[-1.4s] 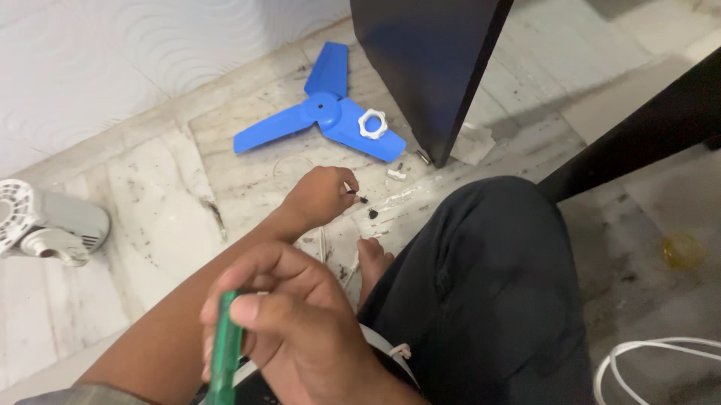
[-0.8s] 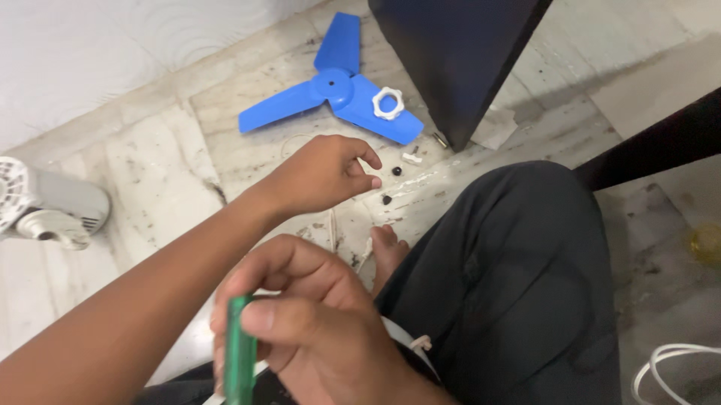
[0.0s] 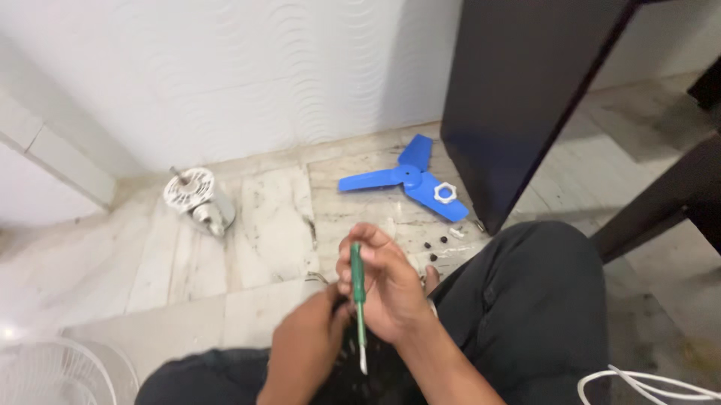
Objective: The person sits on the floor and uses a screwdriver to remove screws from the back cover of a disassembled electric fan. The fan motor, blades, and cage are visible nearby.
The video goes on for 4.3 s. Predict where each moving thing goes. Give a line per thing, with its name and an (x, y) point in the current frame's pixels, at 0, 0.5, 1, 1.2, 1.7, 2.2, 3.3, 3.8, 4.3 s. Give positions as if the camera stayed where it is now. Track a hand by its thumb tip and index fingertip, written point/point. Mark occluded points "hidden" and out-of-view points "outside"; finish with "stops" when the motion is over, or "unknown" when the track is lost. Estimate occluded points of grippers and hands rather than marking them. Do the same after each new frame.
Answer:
green-handled screwdriver: (358, 290) (388, 209) (367, 204) (407, 197) (360, 196) (339, 183) (378, 165) (420, 169) (424, 167)
dark gray fan base with vented cover: (366, 369) (378, 318) (392, 319) (394, 303) (386, 296) (392, 272) (419, 265) (448, 278) (457, 276)
left hand: (352, 305)/(346, 282) (336, 266)/(317, 227) (359, 246)/(358, 218) (358, 240)/(357, 212) (341, 241)/(336, 214) (335, 229)/(326, 205) (365, 220)/(364, 198) (395, 223)/(390, 200) (403, 221)/(400, 197)
right hand: (363, 248)/(354, 230) (411, 199)/(416, 175) (366, 208)/(388, 173) (419, 197)/(452, 173) (370, 193)/(392, 163) (331, 197)/(351, 158) (373, 182)/(400, 141) (412, 183)/(440, 145) (415, 183)/(443, 143)

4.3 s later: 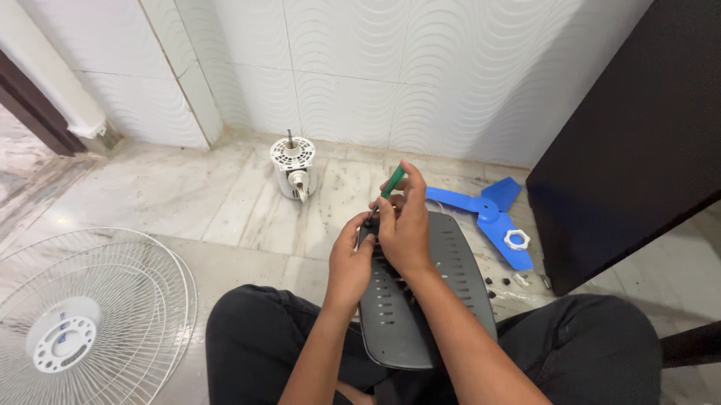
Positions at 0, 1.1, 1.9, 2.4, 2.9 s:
right hand: (382, 201)/(405, 164) (395, 205)/(416, 169) (385, 207)/(405, 174) (380, 204)/(409, 178) (391, 205)/(412, 177)

